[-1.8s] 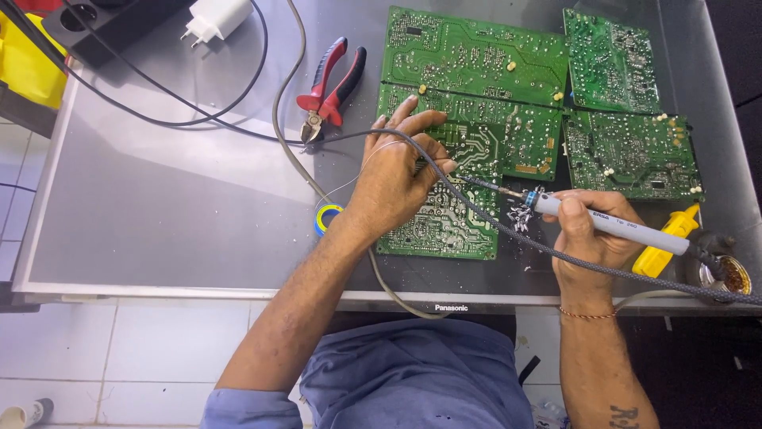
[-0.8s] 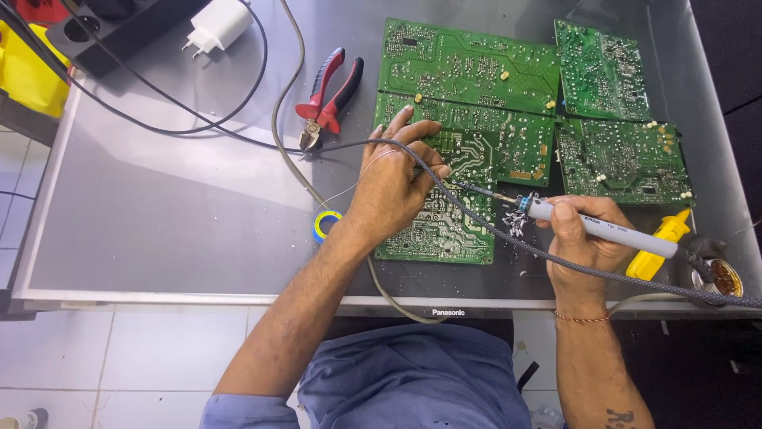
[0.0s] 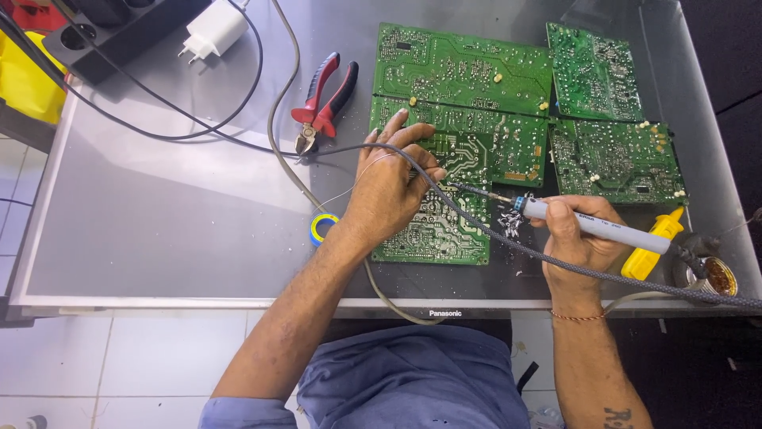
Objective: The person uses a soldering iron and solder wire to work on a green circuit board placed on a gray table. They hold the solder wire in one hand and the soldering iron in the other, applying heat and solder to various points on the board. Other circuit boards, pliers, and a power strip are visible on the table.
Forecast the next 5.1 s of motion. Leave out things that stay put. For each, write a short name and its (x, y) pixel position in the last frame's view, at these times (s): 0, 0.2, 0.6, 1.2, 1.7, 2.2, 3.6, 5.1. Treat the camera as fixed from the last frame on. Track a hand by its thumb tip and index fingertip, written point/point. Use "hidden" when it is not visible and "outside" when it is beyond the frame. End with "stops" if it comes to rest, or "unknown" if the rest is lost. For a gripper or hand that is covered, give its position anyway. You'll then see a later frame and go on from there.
left hand: (441, 173)/(431, 174) (443, 173)/(433, 177) (444, 173)/(434, 179) (443, 173)/(434, 176) (443, 174)/(434, 176) (443, 170)/(439, 170) (451, 168)/(442, 165) (454, 171)/(445, 166)

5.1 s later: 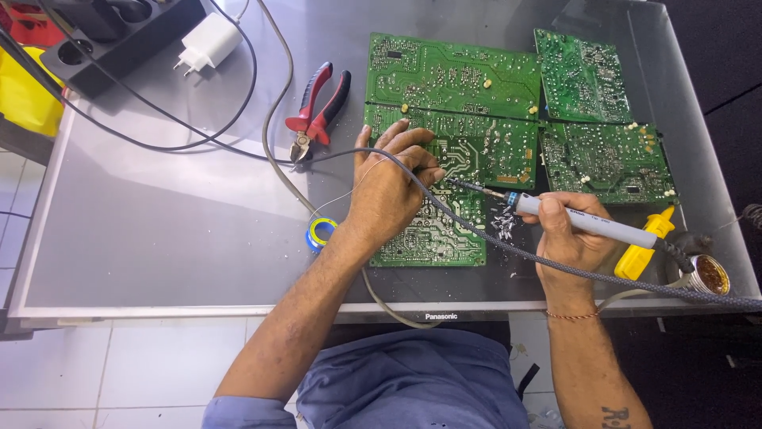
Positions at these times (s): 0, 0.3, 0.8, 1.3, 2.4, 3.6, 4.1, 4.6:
gray soldering iron: (569, 217) (569, 216) (569, 217) (569, 217) (594, 218) stops
thin silver solder wire: (368, 170) (368, 170) (368, 171) (369, 170) (335, 180) (254, 296) stops
left hand: (446, 175)/(437, 171) (446, 175)/(438, 171) (446, 175)/(437, 171) (445, 172)/(436, 170) (411, 205)/(406, 206) (367, 359)/(365, 313) unknown
right hand: (545, 198)/(547, 199) (546, 198)/(546, 199) (548, 199)/(548, 200) (547, 198)/(548, 200) (583, 202)/(581, 206) stops

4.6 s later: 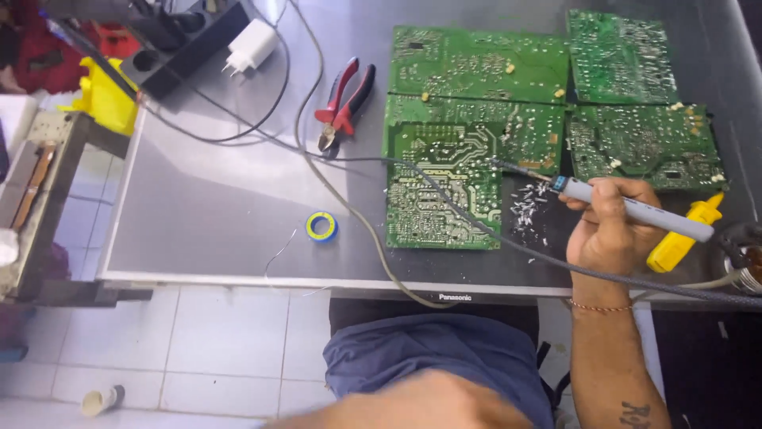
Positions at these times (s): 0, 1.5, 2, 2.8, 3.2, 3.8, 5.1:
gray soldering iron: (617, 203) (620, 247) (633, 239) (627, 242) (641, 251) (635, 221) (617, 218)
blue and yellow solder spool: (321, 225) (321, 225) (346, 209) (352, 217) stops
thin silver solder wire: (268, 265) (344, 258) (389, 196) (408, 194) (407, 200) (397, 203) (396, 205)
right hand: (602, 184)/(600, 186) (593, 244)/(597, 231) (607, 225)/(613, 225) (603, 228)/(609, 228) (619, 229)/(624, 239) (601, 198)/(611, 209) (579, 196)/(592, 206)

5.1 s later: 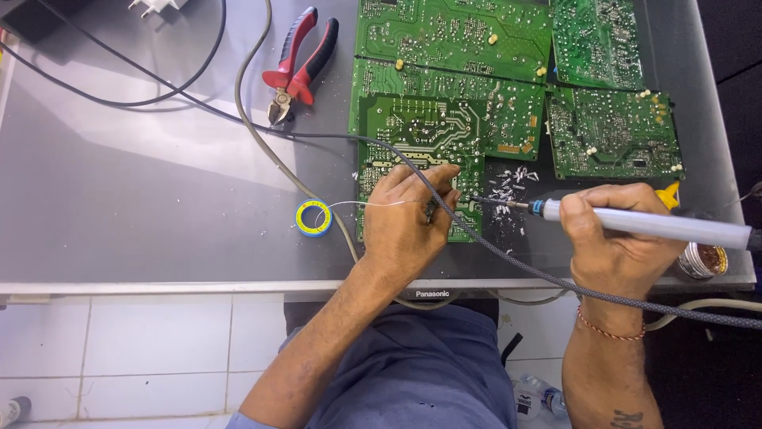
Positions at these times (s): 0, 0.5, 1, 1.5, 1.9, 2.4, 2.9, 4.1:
thin silver solder wire: (377, 205) (381, 207) (383, 209) (383, 210) (384, 209) (382, 208) (381, 208) (394, 193)
right hand: (574, 195)/(587, 206) (571, 200)/(584, 209) (570, 201)/(584, 209) (570, 201)/(584, 210) (570, 200)/(582, 209) (569, 200)/(584, 210) (573, 200)/(587, 210) (597, 211)/(599, 218)

